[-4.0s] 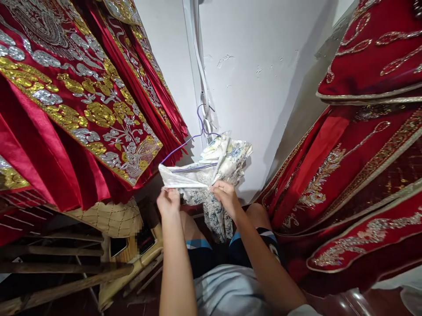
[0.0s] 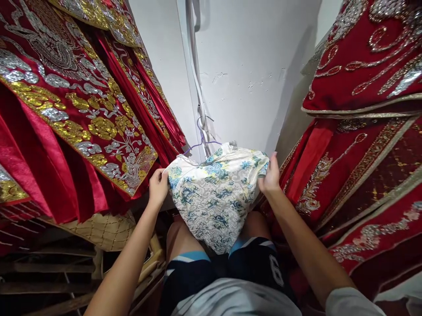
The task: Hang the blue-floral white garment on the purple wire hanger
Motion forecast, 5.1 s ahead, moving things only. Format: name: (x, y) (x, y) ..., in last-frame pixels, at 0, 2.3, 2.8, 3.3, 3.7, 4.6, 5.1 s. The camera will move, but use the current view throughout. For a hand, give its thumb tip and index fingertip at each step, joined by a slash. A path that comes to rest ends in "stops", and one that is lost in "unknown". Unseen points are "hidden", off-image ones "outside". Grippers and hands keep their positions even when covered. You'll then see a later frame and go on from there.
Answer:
blue-floral white garment: (216, 193) (214, 204) (212, 193) (208, 194) stops
purple wire hanger: (205, 147) (220, 160) (218, 149) (212, 153) (206, 157) stops

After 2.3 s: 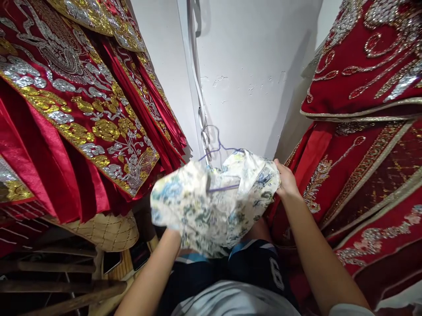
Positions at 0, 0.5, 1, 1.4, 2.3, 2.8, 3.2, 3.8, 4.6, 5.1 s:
blue-floral white garment: (214, 206) (212, 195) (208, 196) (205, 197) (209, 196) (207, 196) (209, 201) (212, 193) (228, 198) (225, 219)
purple wire hanger: (220, 162) (217, 152) (211, 156) (205, 160) (205, 160) (205, 160) (205, 160) (204, 165) (207, 165) (207, 165)
right hand: (270, 159)/(268, 165) (265, 158)/(262, 161) (246, 197)/(245, 196) (216, 211)/(221, 222) (209, 218)/(210, 225) (209, 165)/(208, 171) (211, 168)/(211, 174) (214, 202)/(216, 208) (225, 198)/(215, 204) unknown

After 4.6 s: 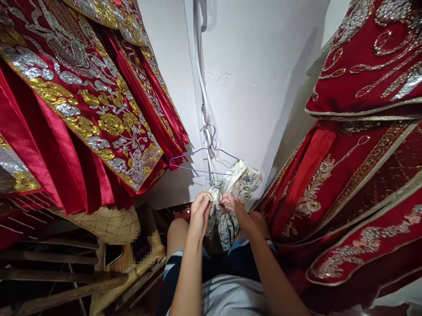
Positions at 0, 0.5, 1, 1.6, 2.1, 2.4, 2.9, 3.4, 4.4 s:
blue-floral white garment: (229, 195) (226, 215) (220, 222) (217, 204) (220, 204) (219, 203) (215, 203) (221, 205) (217, 205)
purple wire hanger: (208, 161) (208, 161) (208, 161) (208, 161) (208, 161) (208, 161) (222, 161) stops
left hand: (208, 196)/(211, 200) (213, 195)/(224, 201) unknown

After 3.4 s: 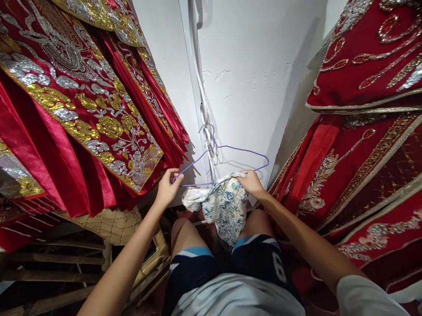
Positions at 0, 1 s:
left hand: (184, 175)/(181, 173) (183, 196)/(186, 195)

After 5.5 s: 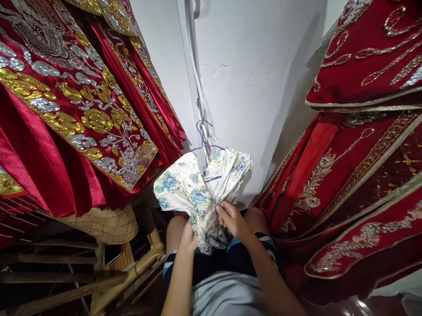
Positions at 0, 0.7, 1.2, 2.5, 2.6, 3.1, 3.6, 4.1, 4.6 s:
blue-floral white garment: (204, 195) (200, 196) (201, 195) (208, 192) (208, 195) (204, 187) (221, 184) (222, 199) (219, 230)
purple wire hanger: (206, 160) (203, 158) (205, 157) (202, 147) (202, 147) (201, 156) (202, 159) (197, 158) (197, 158)
left hand: (204, 212)/(208, 209) (192, 211)/(193, 207) (193, 211)/(193, 209) (207, 190)/(205, 178) (205, 173)/(206, 162) (159, 160)/(162, 161) unknown
right hand: (217, 207)/(221, 216) (219, 204)/(222, 213) (219, 204)/(220, 216) (209, 167)/(206, 177) (210, 167)/(208, 177) (211, 193)/(213, 203) (216, 199)/(217, 210) (220, 199)/(225, 209) (218, 218)/(222, 215)

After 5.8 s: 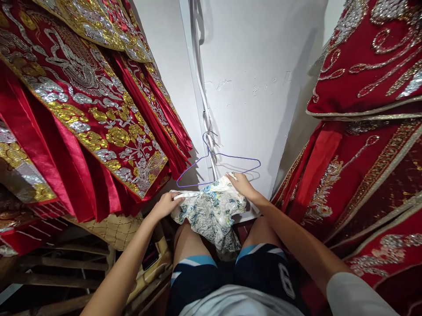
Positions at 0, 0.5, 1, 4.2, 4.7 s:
blue-floral white garment: (214, 213) (216, 216) (216, 213) (217, 196) (216, 201)
purple wire hanger: (216, 168) (218, 169) (210, 168) (224, 149) (207, 168)
left hand: (184, 197)/(176, 204) (184, 192)/(176, 195) (179, 178)/(183, 176) (179, 167)/(197, 168) (202, 207)/(196, 198)
right hand: (225, 174)/(234, 182) (228, 181)/(240, 187) (241, 186)/(242, 161) (268, 163)/(267, 171) (254, 170)/(252, 178)

